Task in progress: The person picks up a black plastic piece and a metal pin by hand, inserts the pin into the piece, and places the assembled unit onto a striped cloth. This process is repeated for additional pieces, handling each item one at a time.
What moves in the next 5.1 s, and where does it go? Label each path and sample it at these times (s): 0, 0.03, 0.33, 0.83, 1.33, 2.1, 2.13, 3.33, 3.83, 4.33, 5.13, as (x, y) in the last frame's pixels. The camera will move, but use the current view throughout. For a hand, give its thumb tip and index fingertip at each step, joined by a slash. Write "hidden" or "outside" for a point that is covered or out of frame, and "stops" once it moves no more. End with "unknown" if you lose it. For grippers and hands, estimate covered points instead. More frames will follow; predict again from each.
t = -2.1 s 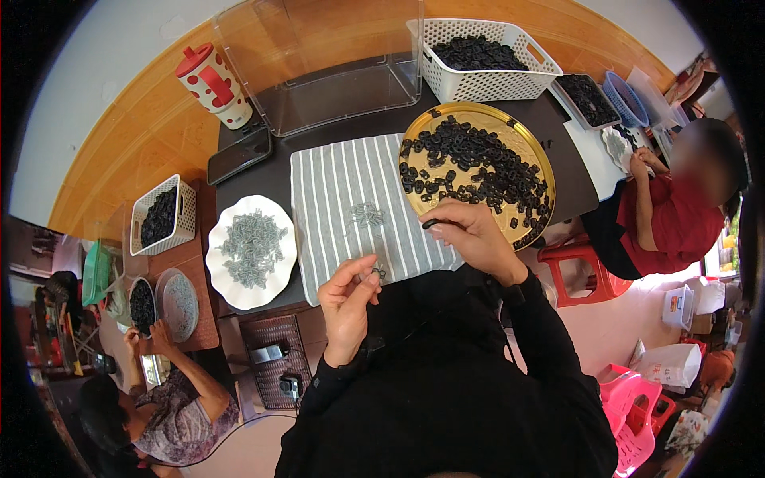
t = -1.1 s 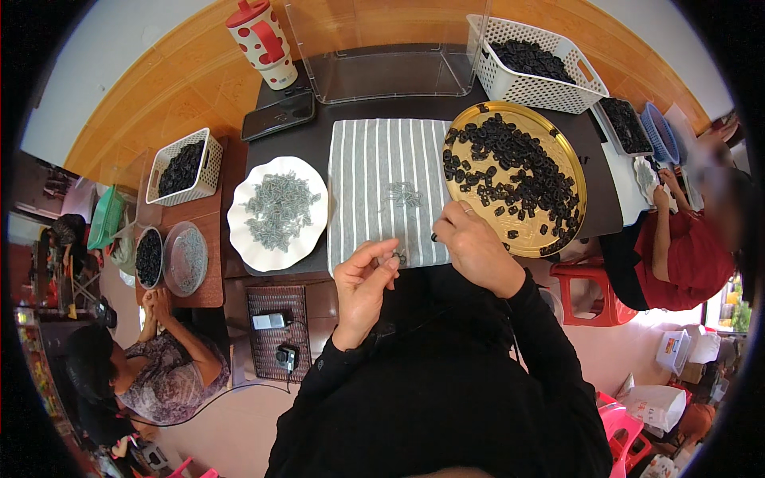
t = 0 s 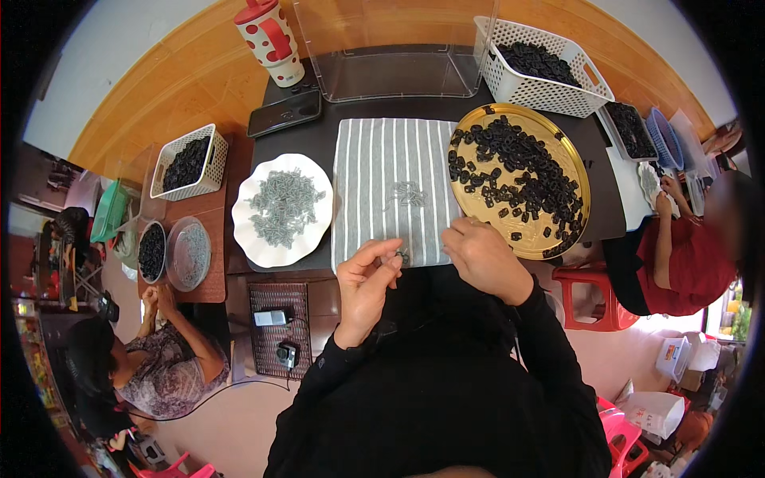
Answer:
black plastic piece: (438, 238) (438, 238) (438, 238) (428, 243) (426, 243) (429, 250) (429, 250) (435, 258) hidden hidden hidden
black plastic piece with metal pin: (404, 257) (404, 257) (424, 257) (429, 256) (428, 256) (429, 255) (429, 255) (436, 261) hidden hidden hidden
left hand: (399, 260)/(400, 240) (400, 260)/(401, 240) (420, 264)/(422, 237) (420, 262)/(422, 235) (419, 262)/(421, 236) (424, 264)/(425, 237) (424, 264)/(426, 238) (430, 269)/(434, 249) (417, 263)/(418, 237) (419, 265)/(422, 246) (436, 255)/(442, 241)
right hand: (460, 249)/(455, 247) (461, 250)/(457, 248) (446, 233)/(444, 230) (437, 240)/(433, 237) (435, 246)/(434, 241) (433, 263)/(431, 242) (434, 263)/(432, 242) (443, 267)/(442, 255) (529, 151)/(522, 141) (500, 181)/(497, 172) (460, 246)/(459, 239)

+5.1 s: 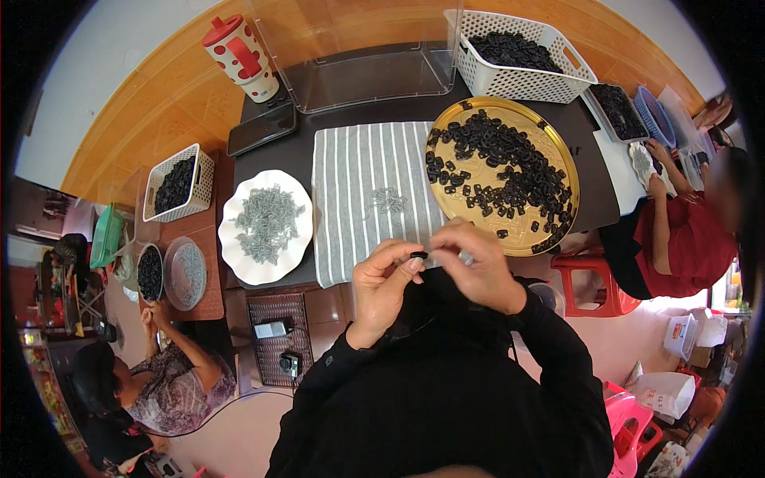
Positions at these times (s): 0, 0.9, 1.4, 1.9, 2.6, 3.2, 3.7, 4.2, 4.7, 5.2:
black plastic piece: (418, 255) (373, 244) stops
black plastic piece: hidden hidden hidden hidden (403, 251) (406, 256) (403, 259) (414, 262) (412, 265) (404, 267)
left hand: (417, 261)/(422, 246) (377, 248)/(373, 230) (436, 272)/(445, 257) (394, 249)/(400, 239) (399, 258)/(397, 241) (404, 259)/(404, 247) (401, 264)/(401, 247) (408, 267)/(408, 241) (407, 269)/(406, 245) (403, 273)/(400, 251)
right hand: (440, 250)/(438, 243) (479, 222)/(479, 216) (448, 265)/(444, 255) (484, 207)/(481, 198) (502, 196)/(497, 185) (472, 225)/(472, 217) (482, 211)/(475, 210) (424, 254)/(421, 253) (417, 257)/(419, 257) (411, 267)/(415, 264)

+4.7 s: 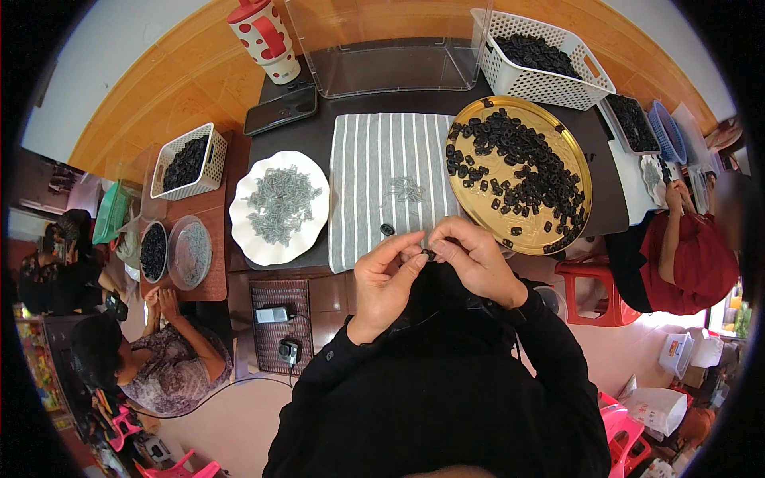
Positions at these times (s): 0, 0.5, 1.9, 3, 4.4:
black plastic piece: (387, 229) (387, 229) (432, 234) (415, 245) (428, 251)
black plastic piece: (428, 255) (420, 256) (411, 260) (416, 255) (428, 254)
left hand: (423, 259)/(424, 234) (417, 262)/(417, 240) (408, 264)/(406, 239) (412, 257)/(411, 233) (425, 265)/(424, 239)
right hand: (433, 247)/(435, 247) (427, 256)/(431, 254) (438, 233)/(429, 230) (423, 261)/(418, 238) (435, 259)/(430, 240)

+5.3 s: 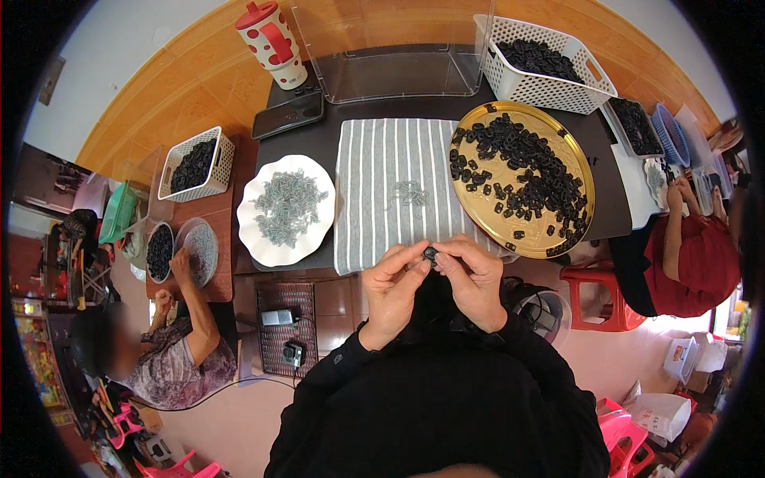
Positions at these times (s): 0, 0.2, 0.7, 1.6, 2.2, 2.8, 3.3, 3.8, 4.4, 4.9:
black plastic piece: hidden hidden hidden hidden hidden hidden (473, 210) (407, 250) (402, 247) (413, 248)
left hand: (427, 266)/(427, 242) (429, 267)/(429, 243) (432, 269)/(431, 247) (437, 272)/(437, 244) (425, 265)/(426, 245) (427, 265)/(430, 247) (428, 261)/(431, 244) (402, 255)/(407, 247) (393, 249)/(400, 242) (406, 252)/(412, 243)
right hand: (439, 256)/(435, 246) (440, 256)/(434, 247) (437, 268)/(435, 249) (526, 148)/(521, 139) (504, 179)/(504, 168) (491, 195)/(488, 190) (480, 217)/(487, 214) (434, 234)/(430, 226) (421, 235)/(419, 229) (421, 242)/(419, 241)

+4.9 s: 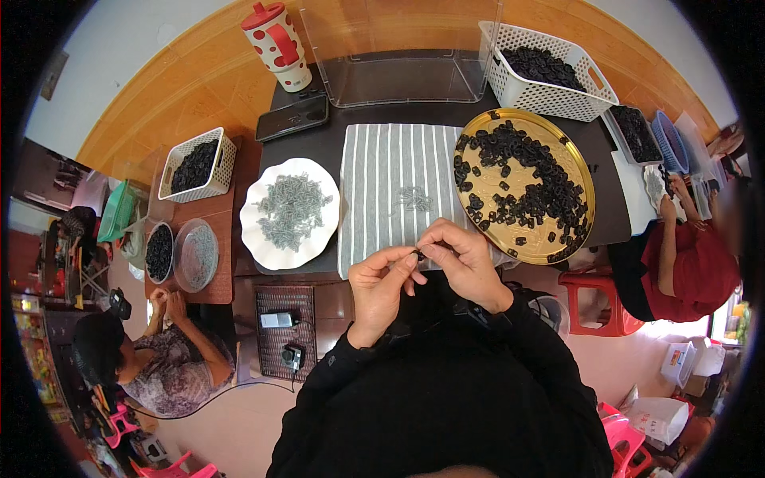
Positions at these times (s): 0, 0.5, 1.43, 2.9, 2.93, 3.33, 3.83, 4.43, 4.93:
black plastic piece: (417, 253) (419, 254) (425, 253) (425, 260) (425, 261) (416, 259) (411, 259) (429, 261) (434, 262)
black plastic piece: hidden hidden hidden hidden hidden (470, 214) (456, 229) (437, 249) (434, 251)
left hand: (410, 257)/(416, 249) (411, 258)/(415, 248) (418, 258)/(421, 246) (423, 264)/(427, 245) (423, 265)/(426, 245) (413, 263)/(416, 245) (407, 261)/(408, 243) (425, 269)/(427, 240) (427, 271)/(428, 243)
right hand: (425, 248)/(423, 247) (427, 247)/(425, 248) (433, 257)/(429, 233) (492, 215)/(483, 206) (491, 215)/(482, 207) (479, 221)/(481, 214) (455, 253)/(448, 243) (444, 245)/(437, 242) (441, 249)/(435, 245)

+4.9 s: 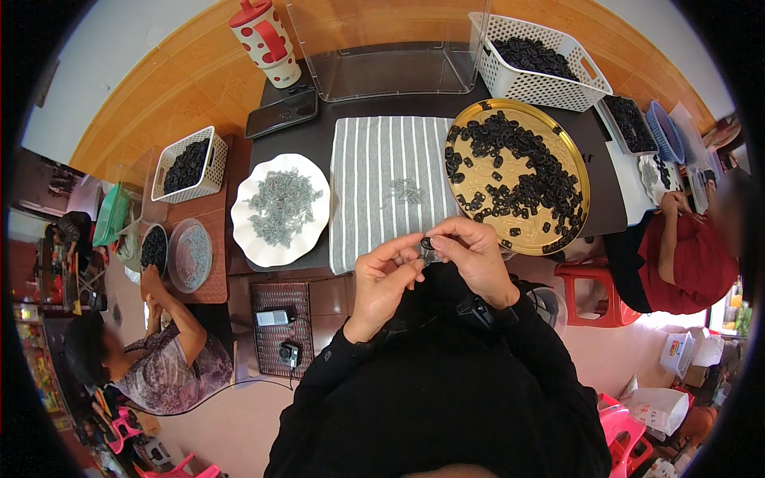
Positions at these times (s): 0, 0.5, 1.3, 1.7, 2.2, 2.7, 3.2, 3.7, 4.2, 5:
black plastic piece: (427, 255) (422, 251) (424, 253) (426, 254) (426, 258) (535, 26) hidden hidden hidden hidden
black plastic piece: (427, 244) (422, 245) (423, 248) (424, 251) (425, 256) (535, 26) hidden hidden hidden hidden
left hand: (420, 264)/(421, 236) (415, 257)/(416, 235) (418, 262)/(417, 239) (419, 262)/(418, 240) (423, 265)/(423, 248) (411, 258)/(408, 229) (404, 257)/(404, 237) (429, 251)/(433, 231) (416, 235)/(420, 223) (427, 295)/(434, 291)
right hand: (433, 241)/(428, 237) (430, 255)/(423, 238) (433, 256)/(424, 238) (430, 264)/(424, 240) (435, 261)/(433, 244) (548, 62)/(539, 53) (459, 184)/(459, 177) (462, 235)/(460, 224) (462, 202)/(458, 197) (472, 200)/(471, 195)

